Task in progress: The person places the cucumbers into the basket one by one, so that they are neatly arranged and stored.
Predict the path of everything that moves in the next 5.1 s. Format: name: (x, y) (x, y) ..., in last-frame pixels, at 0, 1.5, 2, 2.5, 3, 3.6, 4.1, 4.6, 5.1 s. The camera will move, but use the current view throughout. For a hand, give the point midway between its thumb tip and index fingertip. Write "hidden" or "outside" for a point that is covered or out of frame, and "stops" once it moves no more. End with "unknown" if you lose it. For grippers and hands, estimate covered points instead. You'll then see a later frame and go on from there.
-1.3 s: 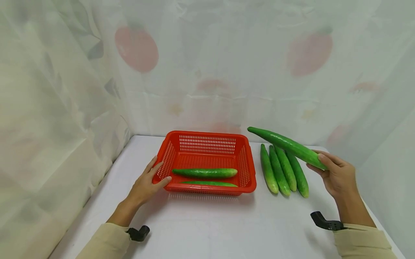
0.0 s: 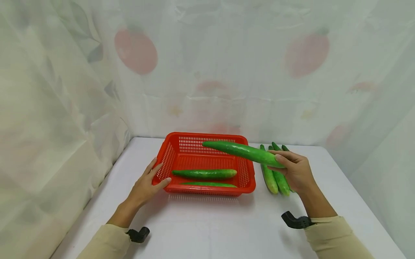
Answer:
green cucumber: (245, 152) (211, 173) (206, 176) (209, 165) stops
right hand: (270, 155) (224, 166) (223, 167) (227, 164) (243, 156) (268, 152) (289, 155) (306, 161) (309, 166)

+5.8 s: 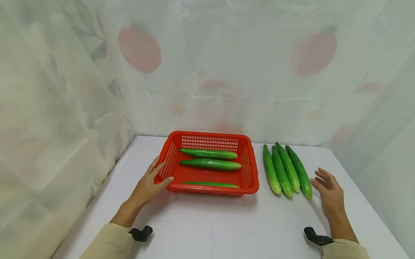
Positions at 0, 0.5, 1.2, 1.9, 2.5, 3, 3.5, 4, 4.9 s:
dark green cucumber: (301, 171) (301, 171) (301, 171) (303, 170) (313, 171) (317, 166) (314, 160) (307, 155) (283, 152)
right hand: (312, 173) (307, 176) (301, 181) (313, 182) (326, 182) (329, 178) (329, 171) (326, 166) (307, 161)

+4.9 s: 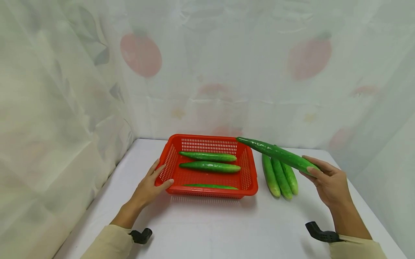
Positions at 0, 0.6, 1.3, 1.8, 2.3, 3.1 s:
dark green cucumber: (280, 154) (256, 156) (232, 161) (218, 167) (213, 169) (209, 176)
right hand: (304, 163) (278, 159) (253, 161) (238, 164) (229, 166) (222, 171)

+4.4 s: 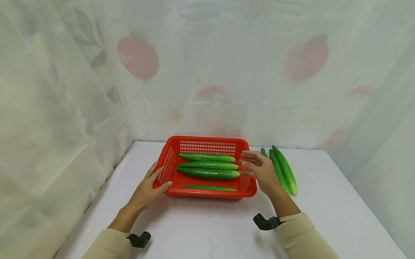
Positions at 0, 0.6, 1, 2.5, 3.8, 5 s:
right hand: (239, 158) (258, 159) (275, 160) (297, 167) (289, 180) (304, 178)

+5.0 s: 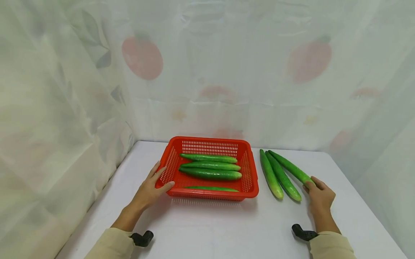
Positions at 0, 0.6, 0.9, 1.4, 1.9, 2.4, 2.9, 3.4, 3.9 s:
light green cucumber: (292, 168) (294, 164) (293, 159) (286, 155) (273, 154) (253, 158) (234, 164) (220, 168) (214, 173)
right hand: (306, 180) (311, 173) (312, 168) (309, 163) (298, 160) (278, 161) (259, 164) (245, 165) (231, 168)

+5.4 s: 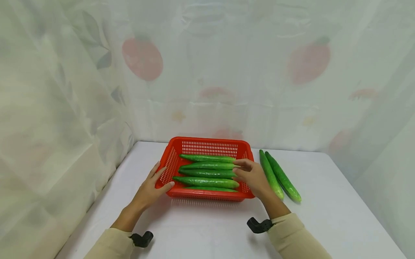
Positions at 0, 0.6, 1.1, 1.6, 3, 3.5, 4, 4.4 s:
right hand: (229, 167) (242, 159) (259, 157) (278, 161) (295, 170) (292, 176) (288, 180) (285, 182)

